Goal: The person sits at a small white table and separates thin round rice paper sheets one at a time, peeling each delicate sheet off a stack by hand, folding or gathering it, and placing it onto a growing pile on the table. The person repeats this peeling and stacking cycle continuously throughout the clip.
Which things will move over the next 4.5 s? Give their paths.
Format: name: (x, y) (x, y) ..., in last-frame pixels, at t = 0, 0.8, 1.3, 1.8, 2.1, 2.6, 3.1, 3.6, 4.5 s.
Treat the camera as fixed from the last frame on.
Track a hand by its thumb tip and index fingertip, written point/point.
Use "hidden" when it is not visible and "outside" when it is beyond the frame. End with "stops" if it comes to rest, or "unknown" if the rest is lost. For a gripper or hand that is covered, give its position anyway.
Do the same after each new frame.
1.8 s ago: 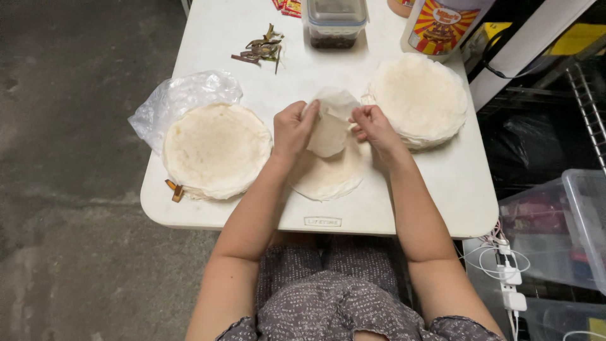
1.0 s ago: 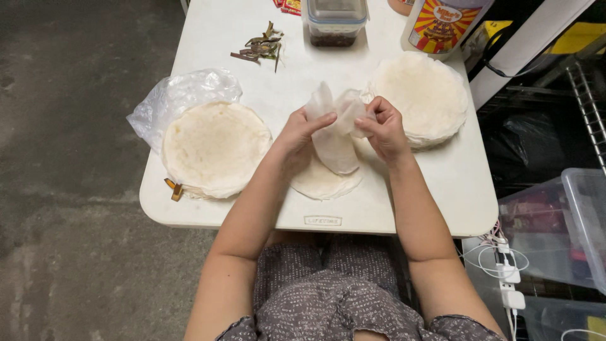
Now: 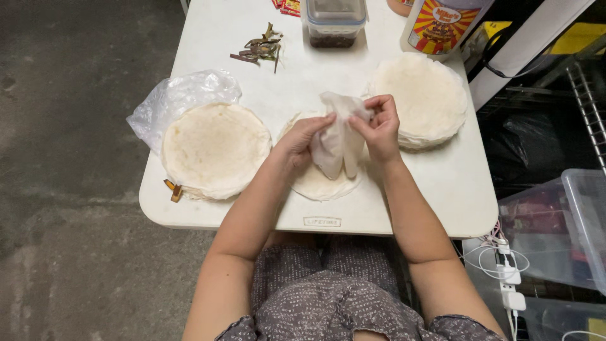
thin round rice paper sheet: (343, 134) (346, 145) (352, 149) (350, 153) (348, 149) (352, 146) (349, 149) (347, 149) (342, 144)
thin round rice paper sheet: (331, 137) (338, 150) (345, 159) (342, 160) (339, 156) (340, 154) (338, 155) (336, 156) (331, 150)
left hand: (333, 116)/(338, 120) (346, 128)/(349, 115) (358, 143)/(338, 99) (359, 139)/(347, 142) (342, 127)/(332, 122) (335, 125)/(332, 117) (334, 124)/(326, 128) (333, 121)/(332, 118) (327, 112)/(321, 116)
right hand: (351, 120)/(369, 105) (364, 109)/(375, 121) (364, 117)/(368, 115) (354, 119)/(356, 119) (350, 123)/(360, 113) (349, 124)/(360, 130) (340, 133)/(360, 135) (342, 130)/(351, 128) (345, 118)/(355, 125)

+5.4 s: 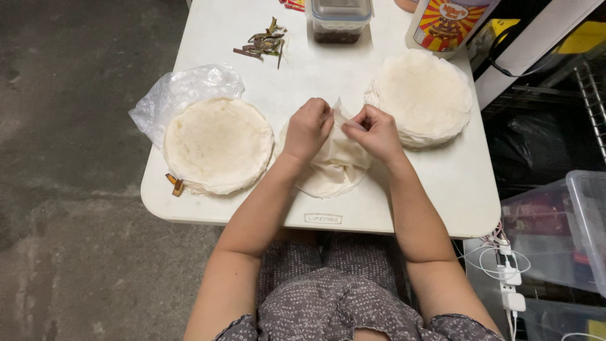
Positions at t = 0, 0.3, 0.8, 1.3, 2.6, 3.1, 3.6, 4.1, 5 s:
thin round rice paper sheet: (343, 144) (344, 147) (343, 143) (344, 137) (350, 122) (347, 115) stops
thin round rice paper sheet: (332, 150) (334, 152) (333, 149) (331, 144) (326, 132) (328, 141) (331, 141) (329, 144) (327, 137)
right hand: (345, 126)/(355, 127) (340, 125)/(353, 127) (344, 128)/(355, 128) (349, 111)/(353, 120) (355, 116)/(365, 101) (334, 126)/(338, 114) (335, 130)/(340, 113) (333, 129)/(340, 116) (343, 122)/(345, 111)

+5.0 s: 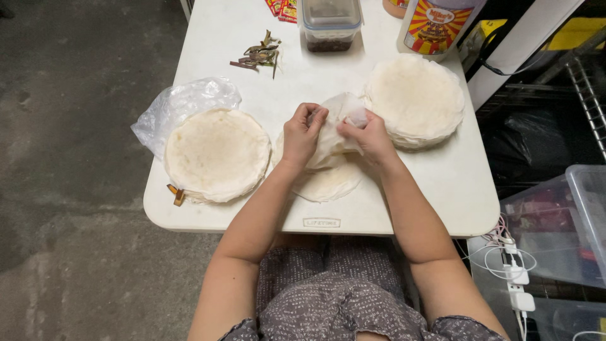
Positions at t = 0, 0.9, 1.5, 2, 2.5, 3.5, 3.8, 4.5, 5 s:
thin round rice paper sheet: (343, 123) (342, 125) (346, 125) (376, 117) (368, 122) (418, 99) (416, 98) hidden hidden
thin round rice paper sheet: (325, 142) (325, 142) (327, 142) (285, 114) (291, 120) (295, 119) (301, 120) (363, 93) (410, 90)
left hand: (324, 111)/(321, 112) (321, 110)/(317, 110) (326, 117)/(323, 114) (264, 90)/(268, 87) (279, 92)/(284, 94) (293, 95)/(295, 100) (303, 96)/(306, 103) (312, 106)/(305, 90) (318, 113)/(317, 104)
right hand: (339, 127)/(342, 116) (343, 121)/(345, 114) (355, 112)/(363, 105) (391, 98)/(397, 92) (376, 99)/(376, 82) (445, 98)/(478, 64) (448, 102)/(490, 63) (382, 71)/(382, 74) (443, 82)/(458, 83)

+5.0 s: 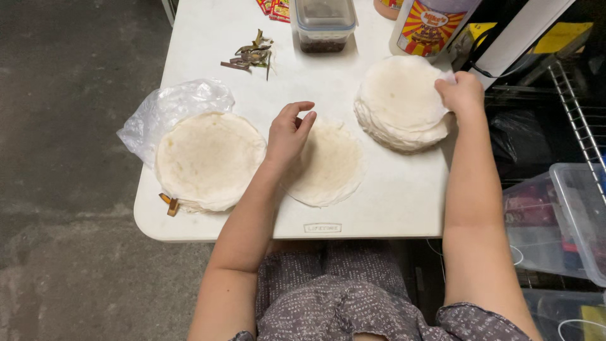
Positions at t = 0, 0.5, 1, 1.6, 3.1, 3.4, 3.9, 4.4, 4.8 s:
thin stack of rice paper sheets: (320, 162) (320, 162) (322, 152) (328, 162) (326, 162) (329, 160) (360, 121) (345, 142) (338, 121)
left hand: (313, 115)/(312, 106) (301, 139)/(286, 123) (312, 120)/(309, 114) (322, 126)/(322, 136) (318, 136)/(323, 136) (326, 145)/(323, 146) (325, 132)/(326, 137) (322, 141)/(327, 119) (306, 122)/(311, 109)
right hand: (432, 83)/(446, 84) (408, 93)/(438, 63) (346, 140)/(353, 113) (332, 156)/(333, 149) (341, 137)/(341, 141) (339, 134)/(337, 141) (364, 128)/(373, 141) (328, 147)/(333, 134) (363, 111)/(370, 116)

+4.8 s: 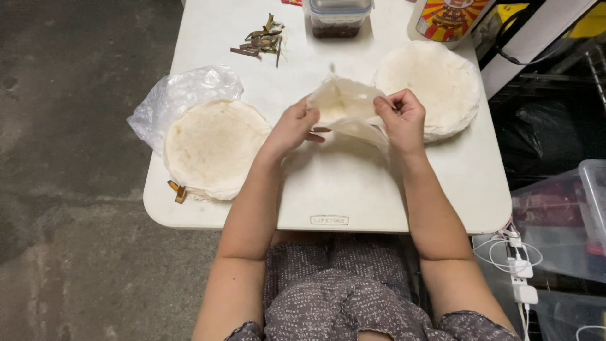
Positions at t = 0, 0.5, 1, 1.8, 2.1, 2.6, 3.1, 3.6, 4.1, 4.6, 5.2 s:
thin stack of rice paper sheets: (347, 111) (337, 135) (348, 136) (341, 142) (329, 134) (331, 137) (321, 115) (337, 123) (338, 142) (349, 134) (348, 138)
left hand: (316, 112)/(322, 98) (326, 113)/(320, 108) (328, 121)/(332, 92) (326, 111)/(325, 116) (304, 107)/(308, 87) (319, 177)/(332, 166) (317, 103)/(312, 108) (307, 97)/(304, 93) (344, 117)/(335, 118) (334, 120)/(325, 99) (327, 114)/(320, 107)
right hand: (376, 100)/(384, 106) (346, 128)/(357, 108) (358, 117)/(364, 116) (351, 118)/(367, 103) (344, 151)/(347, 136) (357, 129)/(362, 123) (366, 119)/(368, 107) (365, 116)/(375, 124) (350, 121)/(360, 116) (367, 115)/(376, 113) (374, 107)/(379, 115)

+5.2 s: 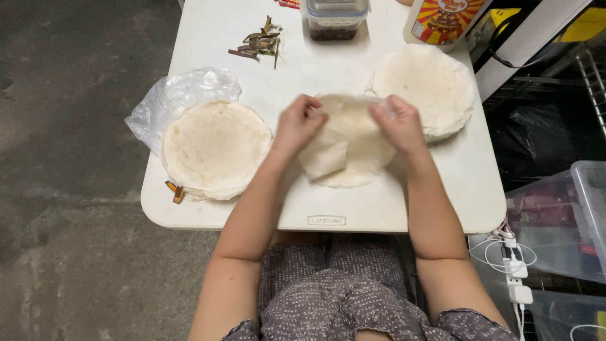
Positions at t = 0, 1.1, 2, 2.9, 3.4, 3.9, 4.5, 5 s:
thin stack of rice paper sheets: (346, 139) (336, 158) (369, 114) (343, 132) (339, 133) (338, 134) (332, 144) (335, 151)
left hand: (324, 116)/(317, 109) (322, 102)/(316, 98) (364, 144)/(363, 171) (339, 134)/(341, 114) (332, 130)/(341, 115) (328, 123)/(333, 113) (323, 123)/(327, 110) (326, 132)/(340, 99)
right hand: (371, 109)/(376, 116) (345, 134)/(356, 131) (396, 100)/(421, 86) (356, 125)/(374, 123) (352, 127)/(367, 114) (364, 113)/(377, 121) (355, 116)/(362, 112) (369, 115)/(375, 119)

